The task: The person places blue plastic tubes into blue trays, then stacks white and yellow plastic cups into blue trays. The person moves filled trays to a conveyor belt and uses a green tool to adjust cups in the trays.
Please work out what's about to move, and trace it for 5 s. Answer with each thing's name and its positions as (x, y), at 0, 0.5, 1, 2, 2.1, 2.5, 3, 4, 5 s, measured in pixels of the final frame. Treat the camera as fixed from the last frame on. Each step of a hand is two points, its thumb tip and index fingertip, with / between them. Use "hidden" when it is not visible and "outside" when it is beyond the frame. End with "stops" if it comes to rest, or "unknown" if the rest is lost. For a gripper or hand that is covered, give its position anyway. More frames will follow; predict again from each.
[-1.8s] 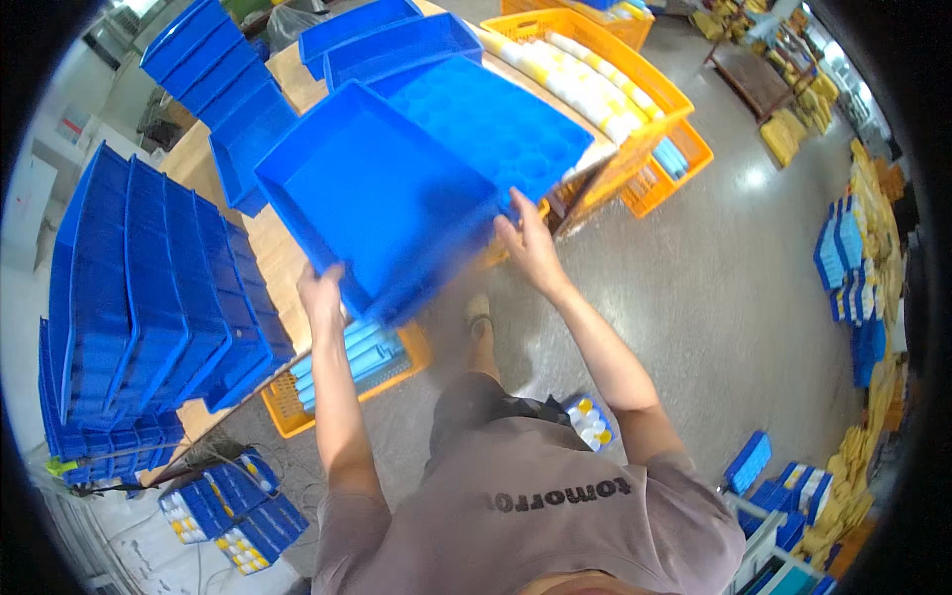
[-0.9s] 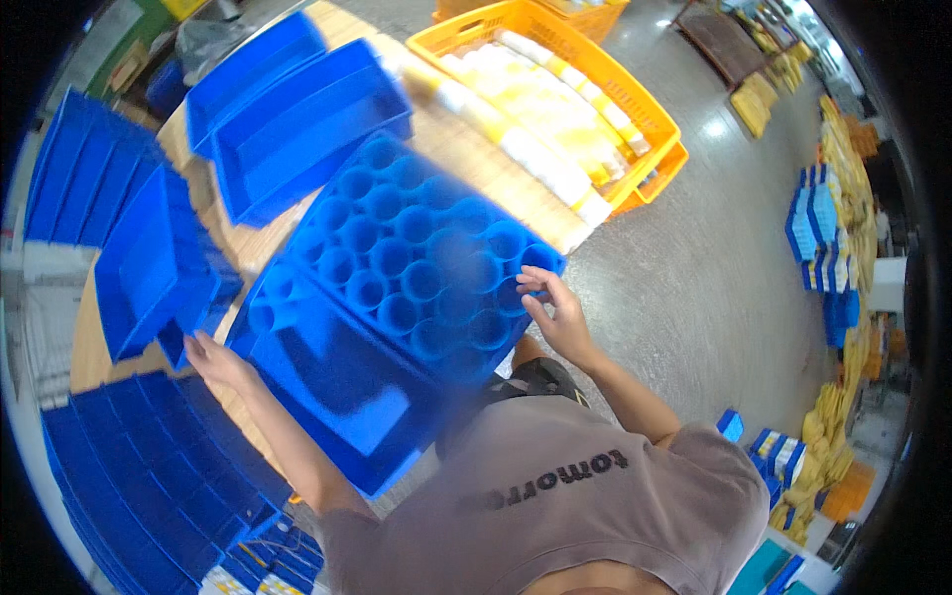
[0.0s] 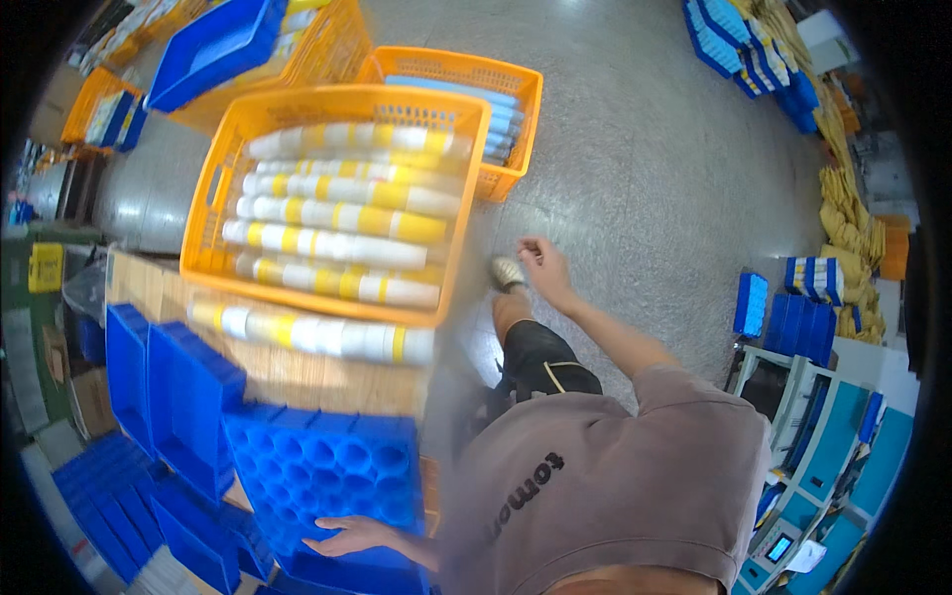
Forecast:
long stack of blue cups: hidden hidden (480, 136) (438, 150) (436, 148) (442, 101) (507, 139) (572, 547) outside
left hand: (314, 522)/(303, 542) (430, 114)/(398, 124) (429, 114)/(406, 134) (436, 127)/(406, 148) (438, 131)/(408, 154) (440, 118)/(408, 144) (526, 254)/(491, 262) (565, 576)/(524, 554) outside
right hand: (521, 252)/(518, 243) (503, 140)/(509, 140) (490, 148)/(495, 148) (477, 178)/(480, 174) (476, 179)/(480, 176) (516, 139)/(517, 129) (599, 217)/(588, 192) (510, 404)/(472, 398) outside

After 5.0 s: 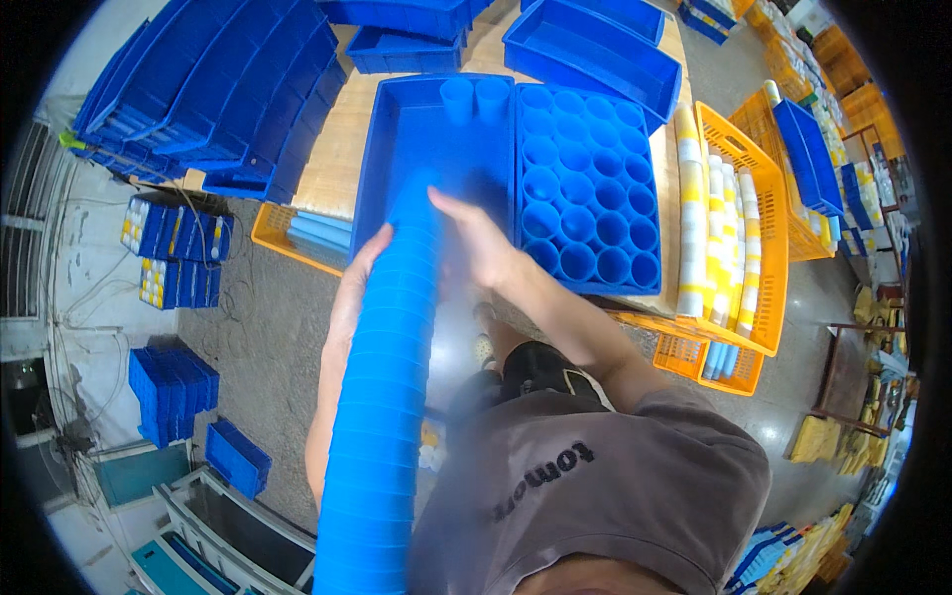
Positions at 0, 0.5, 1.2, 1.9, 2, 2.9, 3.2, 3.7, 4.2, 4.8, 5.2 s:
long stack of blue cups: (390, 364) (381, 266) (363, 258) (333, 265) (338, 259) (332, 283) (324, 257) (352, 251) (323, 268) (328, 304) (323, 299)
left hand: (379, 226)/(423, 241) (372, 138)/(407, 165) (395, 124)/(422, 155) (354, 153)/(385, 178) (349, 153)/(382, 175) (373, 161)/(406, 184) (351, 151)/(392, 170) (397, 138)/(425, 172) (363, 148)/(390, 185) (368, 178)/(390, 216) (370, 189)/(395, 226)
right hand: (438, 182)/(408, 202) (426, 118)/(393, 147) (443, 124)/(419, 146) (413, 138)/(386, 153) (424, 136)/(394, 144) (454, 150)/(450, 144) (440, 155)/(447, 145) (470, 150)/(432, 163) (418, 135)/(388, 158) (459, 166)/(433, 174) (443, 179)/(419, 187)

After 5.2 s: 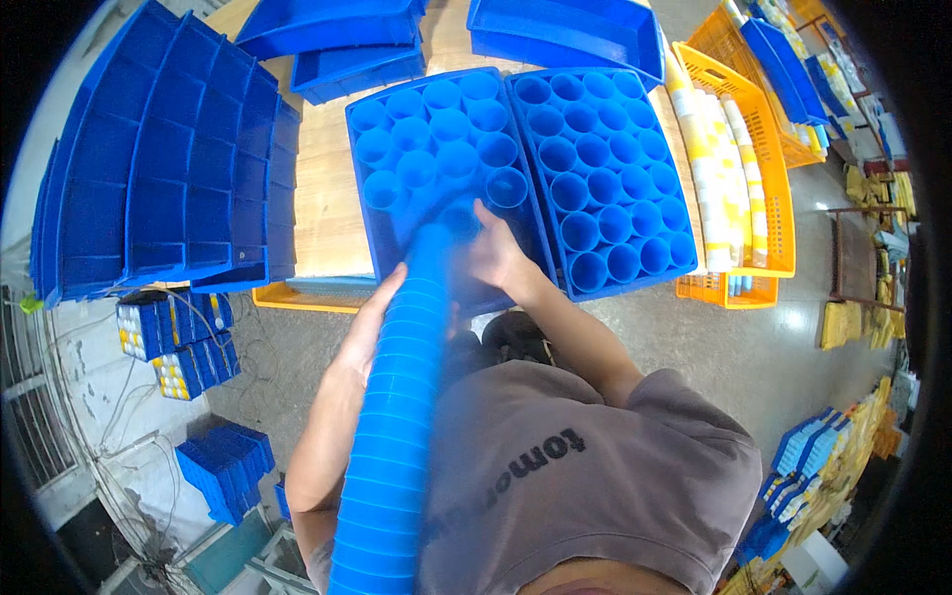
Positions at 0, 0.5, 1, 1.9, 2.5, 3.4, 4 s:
long stack of blue cups: (399, 394) (398, 429) (410, 415) (396, 434) (400, 425) (393, 412) (420, 405)
left hand: (405, 266)/(439, 288) (393, 320)/(423, 332) (403, 323)/(445, 330) (376, 367)/(414, 369) (382, 356)/(422, 347) (359, 354)/(404, 347) (419, 358)/(445, 365)
right hand: (466, 215)/(439, 227) (419, 256)/(403, 270) (521, 225)/(481, 247) (428, 259)/(412, 270) (456, 259)/(451, 225) (425, 317)/(415, 282) (479, 328)/(464, 289)

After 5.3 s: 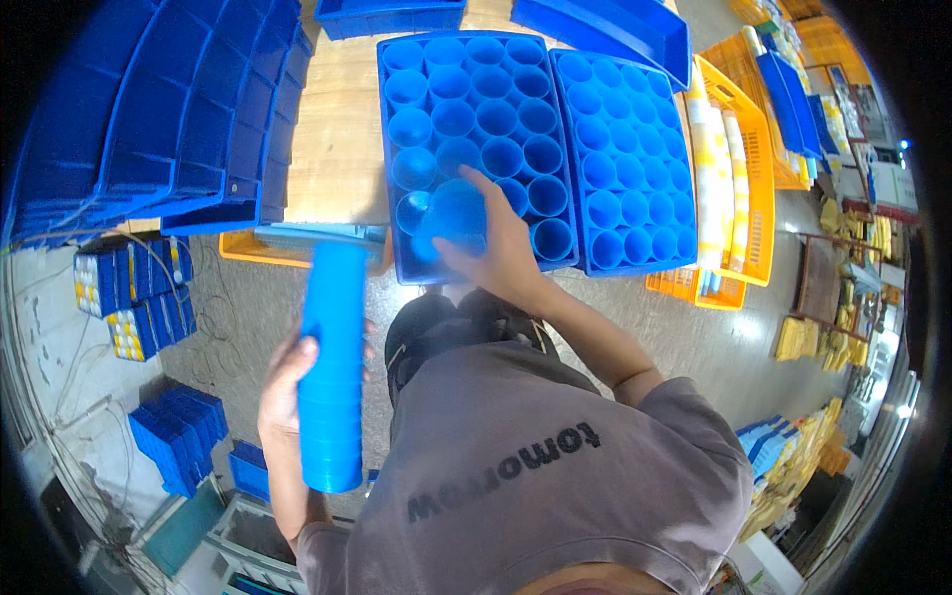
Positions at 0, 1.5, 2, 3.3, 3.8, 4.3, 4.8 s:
blue tray for blue cups: (476, 152) (422, 163) (627, 147) (213, 432) (150, 484) (131, 487) (128, 467)
blue tray full of blue cups: (625, 161) (625, 161) (625, 188) (232, 430) (164, 478) (145, 480) (136, 457)
left hand: (314, 342)/(346, 302) (327, 205)/(313, 187) (603, 151)/(543, 157) (223, 485)/(212, 452) (177, 505)/(178, 489) (152, 508)/(154, 495) (153, 484)/(161, 478)
right hand: (436, 253)/(449, 185) (765, 294)/(778, 300) (707, 173)/(683, 163) (227, 375)/(231, 369) (133, 436)/(146, 443) (133, 455)/(139, 452) (133, 456)/(136, 446)

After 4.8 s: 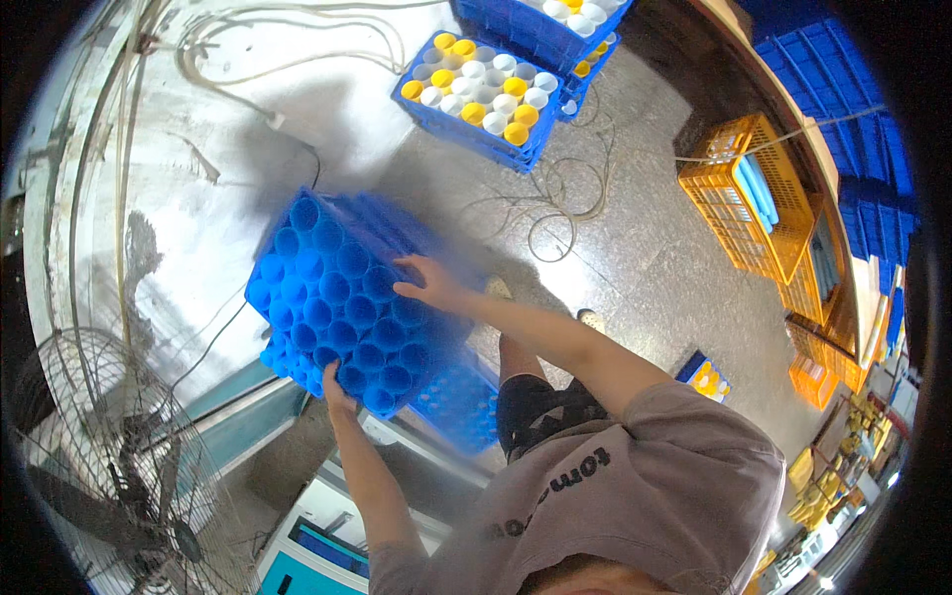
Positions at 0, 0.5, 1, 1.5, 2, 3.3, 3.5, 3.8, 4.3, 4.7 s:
blue plastic tray: (888, 183) (888, 183) (888, 183) (888, 183) (888, 183) (879, 295) stops
blue tray for blue cups: (339, 305) (362, 311) hidden hidden hidden hidden hidden hidden hidden hidden
blue tray full of blue cups: (372, 290) (410, 288) hidden hidden hidden hidden hidden hidden hidden hidden
blue plastic tray: (887, 251) (887, 251) (887, 251) (887, 251) (887, 251) (874, 304) stops
stack of white and yellow cups: (876, 330) (876, 330) (876, 330) (876, 330) (876, 330) (876, 330) (877, 330) (871, 320) (886, 307) (886, 315)
left hand: (330, 361)/(337, 350) (426, 312)/(411, 309) (718, 325)/(708, 317) (768, 333)/(764, 325) (883, 255)/(887, 250) (859, 327)/(862, 313) (870, 304)/(867, 284) (865, 300)/(867, 289) (904, 278)/(898, 270) (901, 309)/(897, 312)
right hand: (395, 287)/(395, 266) (620, 295)/(619, 300) (738, 330)/(731, 333) (763, 366)/(755, 368) (851, 337)/(849, 337) (872, 336)/(874, 331) (866, 353)/(872, 354) (859, 352)/(866, 351) (886, 359)/(886, 346) (899, 317)/(896, 308)

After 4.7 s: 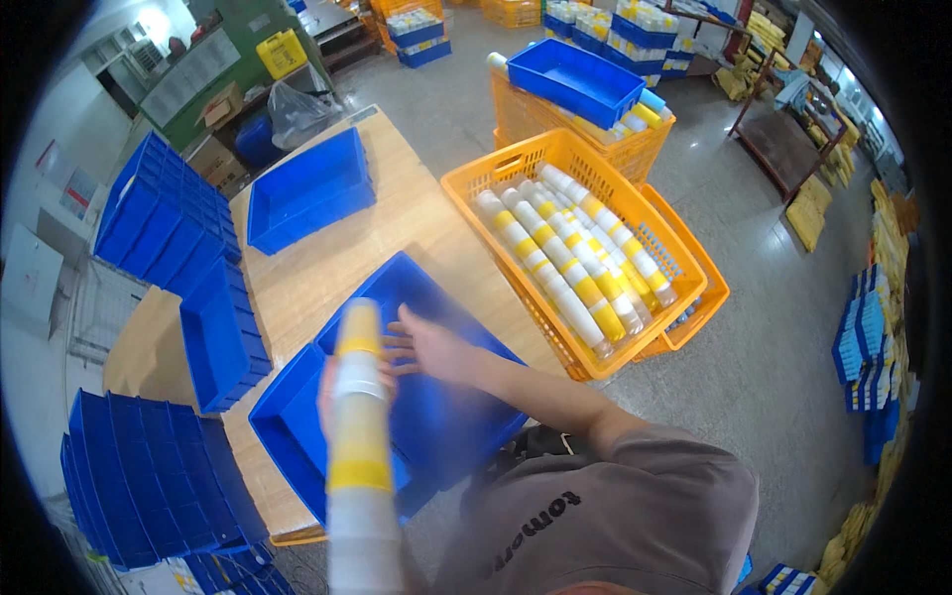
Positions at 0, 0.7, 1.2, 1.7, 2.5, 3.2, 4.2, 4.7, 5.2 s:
stack of white and yellow cups: (360, 439) (422, 462) (420, 472) (417, 494) (433, 499) (432, 493) (434, 508) (426, 500) (438, 491)
yellow plastic cup: hidden (377, 338) (372, 305) stops
clear plastic cup: hidden hidden (367, 339) (349, 326) stops
clear plastic cup: hidden hidden hidden hidden hidden (427, 355) (440, 319) stops
clear plastic cup: hidden hidden hidden hidden hidden hidden hidden (450, 374) (460, 354)
left hand: (335, 360)/(366, 347) (363, 375)/(399, 362) (362, 389)/(395, 383) (354, 395)/(382, 391) (380, 407)/(406, 406) (380, 423)/(420, 412) (395, 459)/(425, 451) (399, 463)/(432, 455) (407, 465)/(439, 462)
right hand: (397, 310)/(375, 327) (385, 321)/(375, 341) (375, 333)/(364, 364) (370, 347)/(366, 369) (384, 360)/(378, 381) (421, 339)/(410, 358) (416, 387)/(407, 410) (458, 365)/(445, 385) (431, 413)/(422, 430)

